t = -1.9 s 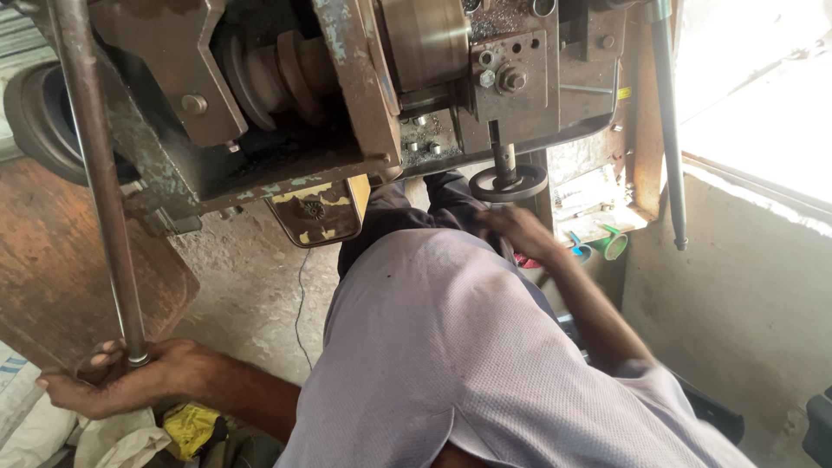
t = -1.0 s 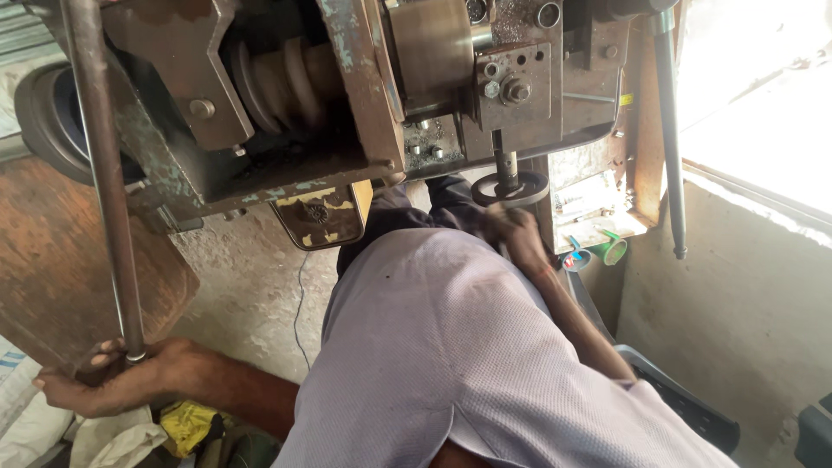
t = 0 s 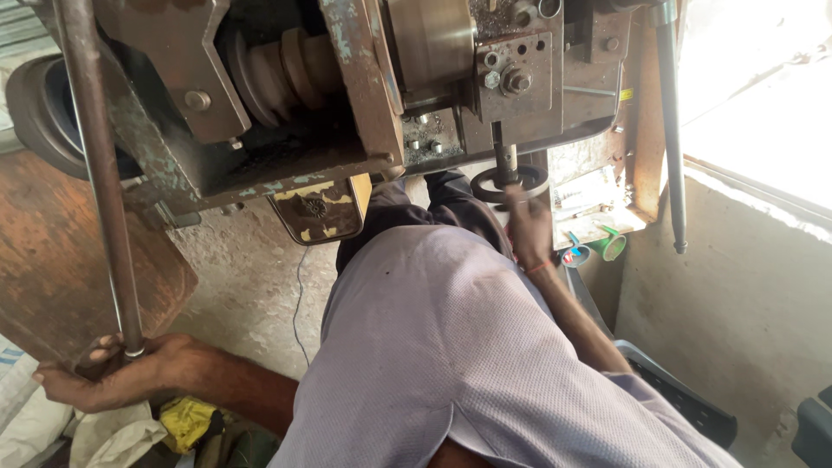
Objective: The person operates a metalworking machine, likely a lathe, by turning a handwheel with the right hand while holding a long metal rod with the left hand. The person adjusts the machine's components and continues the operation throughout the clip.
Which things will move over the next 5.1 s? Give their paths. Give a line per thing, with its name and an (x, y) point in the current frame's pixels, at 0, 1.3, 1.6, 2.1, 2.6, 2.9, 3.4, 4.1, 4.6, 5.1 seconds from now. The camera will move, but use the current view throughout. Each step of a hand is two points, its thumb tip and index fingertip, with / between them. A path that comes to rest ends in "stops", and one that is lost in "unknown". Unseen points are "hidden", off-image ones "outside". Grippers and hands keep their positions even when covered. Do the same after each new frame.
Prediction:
left hand: (43, 386)/(59, 355) (48, 391)/(57, 359) (48, 400)/(55, 363) (51, 399)/(50, 361) (50, 404)/(53, 367) (58, 406)/(60, 367) (49, 400)/(54, 362) stops
right hand: (516, 191)/(506, 211) (478, 201)/(477, 206) (563, 170)/(521, 187) (572, 163)/(526, 187) (517, 185)/(508, 181) (472, 198)/(477, 199) (523, 204)/(511, 196) (572, 168)/(523, 182) (536, 182)/(512, 205) (496, 213)/(493, 220)

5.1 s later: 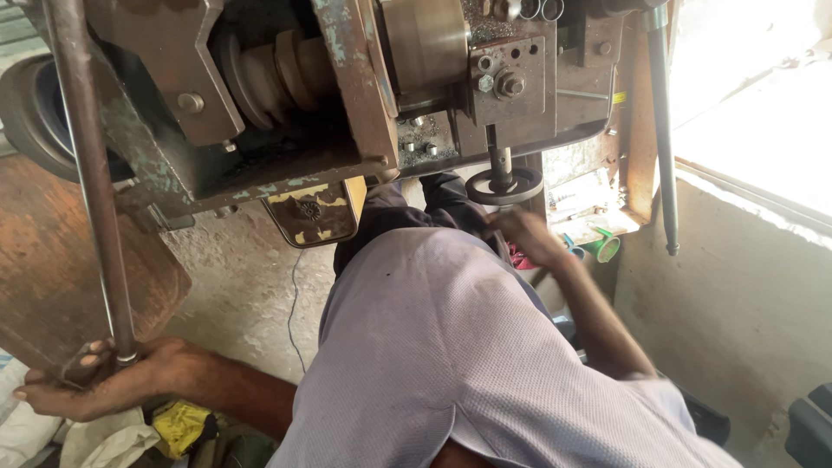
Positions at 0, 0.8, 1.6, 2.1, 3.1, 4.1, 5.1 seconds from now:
right hand: (493, 214)/(489, 221) (494, 197)/(488, 191) (568, 166)/(518, 177) (478, 191)/(474, 189) (497, 194)/(491, 183) (568, 167)/(519, 179) (504, 191)/(491, 186)

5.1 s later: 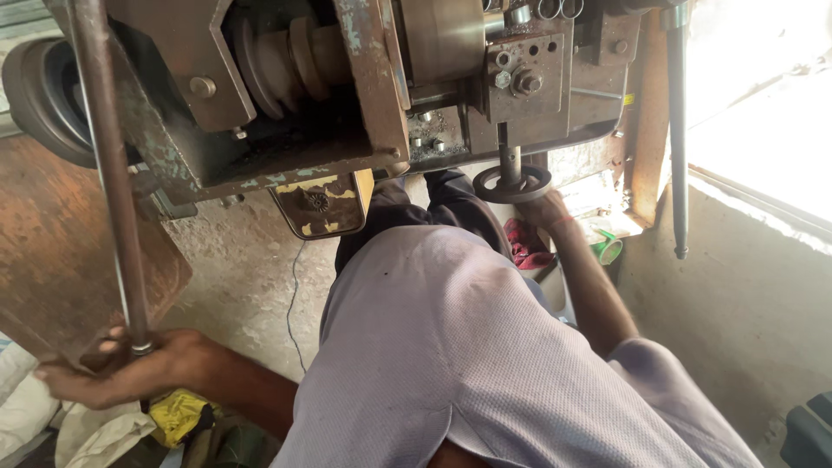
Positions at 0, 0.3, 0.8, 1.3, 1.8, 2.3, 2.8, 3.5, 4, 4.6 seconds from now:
long steel lever rod: (114, 173) (106, 175) (105, 174) (107, 174) (107, 176) (117, 177) (107, 175) (109, 175) (108, 171) (95, 160)
left hand: (56, 383)/(60, 344) (30, 385)/(52, 352) (45, 387)/(45, 353) (42, 385)/(50, 347) (37, 384)/(46, 349) (64, 383)/(53, 348) (36, 384)/(40, 352) (41, 384)/(45, 350) (37, 388)/(46, 354) (27, 382)/(43, 351)
right hand: (512, 193)/(499, 187) (514, 218)/(502, 204) (563, 179)/(523, 190) (578, 171)/(527, 181) (506, 181)/(499, 188) (502, 197)/(494, 192) (492, 206)/(487, 200) (576, 171)/(524, 178) (576, 167)/(525, 180) (525, 211)/(510, 212)

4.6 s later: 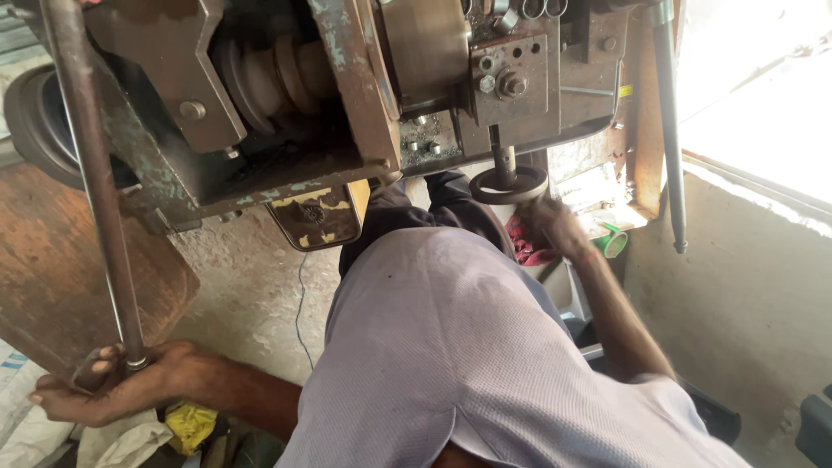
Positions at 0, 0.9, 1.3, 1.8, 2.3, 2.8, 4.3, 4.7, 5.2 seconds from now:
long steel lever rod: (100, 182) (100, 177) (102, 176) (100, 179) (102, 182) (109, 183) (112, 188) stops
right hand: (527, 207)/(512, 208) (486, 192)/(481, 183) (569, 169)/(527, 181) (570, 165)/(527, 178) (530, 199)/(524, 203) (501, 192)/(492, 185) (557, 174)/(525, 198) (536, 186)/(525, 186) (508, 193)/(494, 180)

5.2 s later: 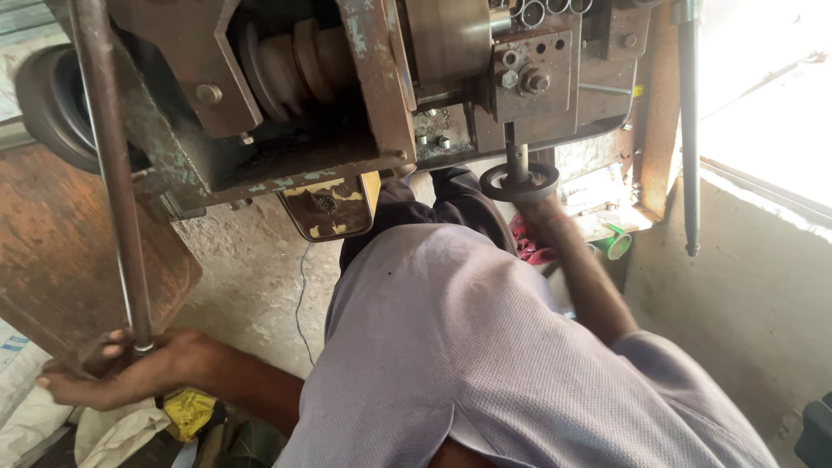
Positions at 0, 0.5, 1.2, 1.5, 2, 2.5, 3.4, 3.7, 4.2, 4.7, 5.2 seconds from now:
round metal handwheel: (519, 179) (516, 185) (517, 186) (518, 184) (515, 181) (517, 182) (517, 185) (515, 186) (585, 299) (582, 319) (575, 320)
long steel lever rod: (117, 173) (111, 171) (117, 181) (122, 180) (112, 177) (115, 178) (115, 175) (113, 178) (394, 93) (449, 99) (439, 92)
left hand: (50, 388)/(64, 352) (54, 383)/(64, 354) (60, 385)/(66, 353) (51, 385)/(66, 351) (54, 390)/(61, 353) (49, 394)/(46, 361) (53, 388)/(61, 352) (49, 390)/(58, 354) (197, 168)/(211, 161) (239, 160)/(250, 150) (215, 141)/(224, 138)
right hand: (511, 192)/(497, 179) (489, 210)/(486, 206) (582, 169)/(534, 179) (575, 172)/(538, 201) (535, 209)/(526, 210) (480, 198)/(483, 198) (578, 168)/(531, 179) (579, 165)/(530, 174) (563, 272)/(527, 281) (555, 294)/(523, 298) (560, 302)/(531, 303)

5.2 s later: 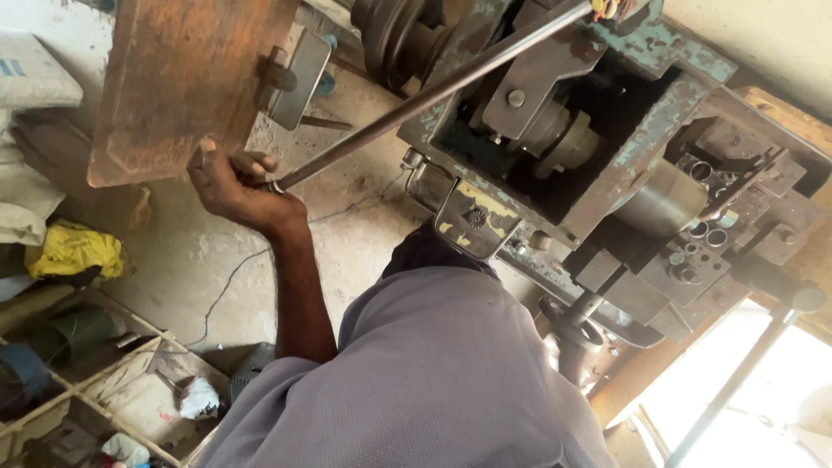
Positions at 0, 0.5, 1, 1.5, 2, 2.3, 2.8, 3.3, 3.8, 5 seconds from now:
round metal handwheel: (571, 322) (572, 326) (574, 339) (527, 240) (491, 190) (497, 192) (500, 192) (509, 188) stops
long steel lever rod: (433, 96) (446, 91) (475, 93) (222, 129) (89, 179) (86, 176) (87, 181) (102, 170) stops
left hand: (209, 145)/(219, 142) (218, 135)/(222, 129) (250, 114)/(255, 110) (52, 295)/(61, 263) (85, 372)/(17, 416) (24, 412)/(30, 369) (22, 415)/(38, 377) (40, 395)/(51, 358) (35, 389)/(57, 356) (41, 391)/(51, 360)
right hand: (555, 305)/(526, 306) (541, 302)/(517, 301) (535, 284)/(514, 281) (553, 253)/(534, 245) (490, 200)/(483, 193) (513, 211)/(501, 212) (553, 179)/(514, 191) (576, 167)/(525, 180) (494, 189)/(491, 183) (512, 195)/(495, 211)

